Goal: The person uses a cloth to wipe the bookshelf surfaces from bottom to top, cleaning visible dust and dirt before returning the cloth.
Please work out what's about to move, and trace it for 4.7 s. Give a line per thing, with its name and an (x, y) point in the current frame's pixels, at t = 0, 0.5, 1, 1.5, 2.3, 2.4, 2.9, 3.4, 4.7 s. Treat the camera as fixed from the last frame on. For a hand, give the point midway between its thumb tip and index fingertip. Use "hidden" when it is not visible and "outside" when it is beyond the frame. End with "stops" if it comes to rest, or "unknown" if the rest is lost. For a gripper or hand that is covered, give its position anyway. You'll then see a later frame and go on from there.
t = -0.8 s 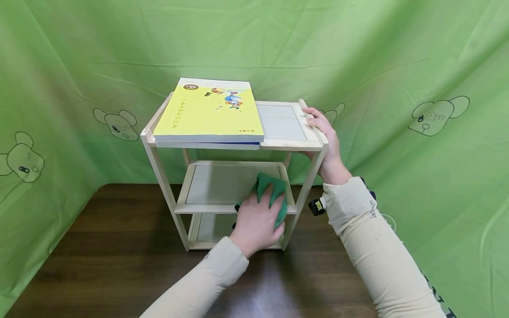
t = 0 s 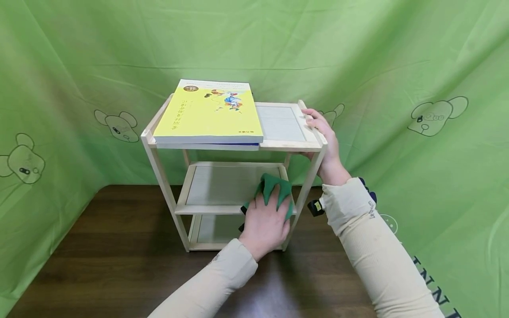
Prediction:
green cleaning cloth: (275, 193) (272, 193) (255, 192) (240, 193) (219, 193) (217, 193) (202, 193) (202, 198) (205, 201)
left hand: (294, 207) (285, 208) (269, 206) (253, 206) (231, 206) (228, 206) (214, 206) stops

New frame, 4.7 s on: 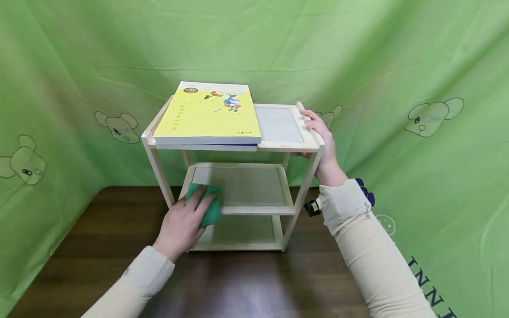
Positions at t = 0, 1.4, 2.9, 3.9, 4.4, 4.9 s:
green cleaning cloth: (204, 201) (212, 201) (265, 202) (278, 202) (275, 203) (258, 203)
left hand: (213, 207) (221, 204) (274, 205) (292, 209) (286, 212) (268, 212)

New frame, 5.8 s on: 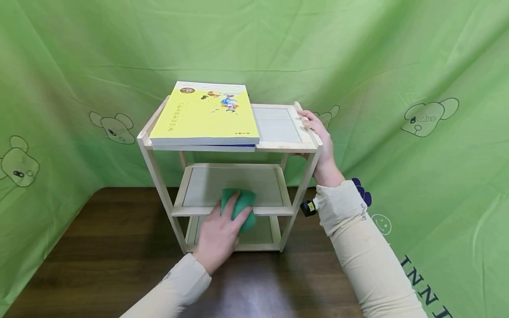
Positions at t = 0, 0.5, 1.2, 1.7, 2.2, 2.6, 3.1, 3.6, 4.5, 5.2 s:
green cleaning cloth: (239, 207) (229, 208) (209, 209) (199, 209) (192, 210) (194, 209) (205, 208) (213, 207) (234, 205) (252, 205)
left hand: (246, 217) (235, 218) (217, 219) (207, 219) (201, 218) (204, 216) (216, 215) (222, 214) (244, 212) (261, 213)

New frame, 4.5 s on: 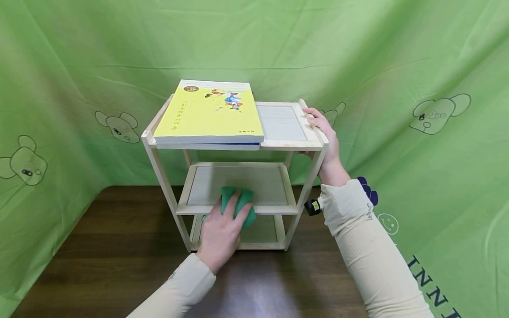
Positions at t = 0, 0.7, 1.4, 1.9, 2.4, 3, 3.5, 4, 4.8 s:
green cleaning cloth: (238, 204) (256, 204) (268, 204) (275, 204) (271, 204) (259, 204) (249, 205) (240, 205) (225, 206)
left hand: (248, 211) (266, 212) (278, 213) (286, 212) (281, 214) (267, 214) (257, 215) (248, 214) (235, 213)

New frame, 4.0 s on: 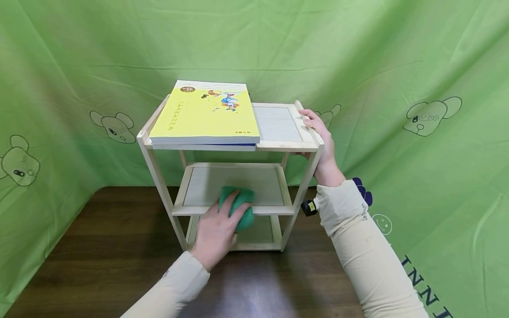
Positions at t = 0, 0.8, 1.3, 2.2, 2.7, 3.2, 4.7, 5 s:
green cleaning cloth: (236, 206) (221, 207) (213, 208) (200, 210) (187, 218) (172, 213) (144, 156) (145, 156)
left hand: (244, 215) (231, 214) (223, 215) (211, 218) (199, 224) (187, 221) (148, 147) (148, 148)

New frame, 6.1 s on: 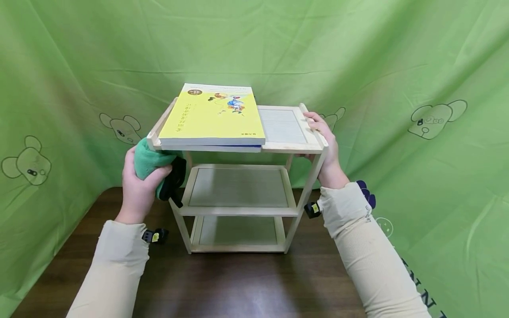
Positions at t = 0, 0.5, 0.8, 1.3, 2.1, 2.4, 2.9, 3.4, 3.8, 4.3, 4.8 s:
green cleaning cloth: (155, 162) (155, 162) (155, 162) (158, 165) (165, 183) (167, 190) (170, 195) (169, 196) (168, 195) (161, 182) (153, 162)
left hand: (161, 155) (164, 155) (164, 154) (162, 157) (169, 179) (171, 186) (173, 192) (173, 193) (171, 191) (165, 176) (156, 153)

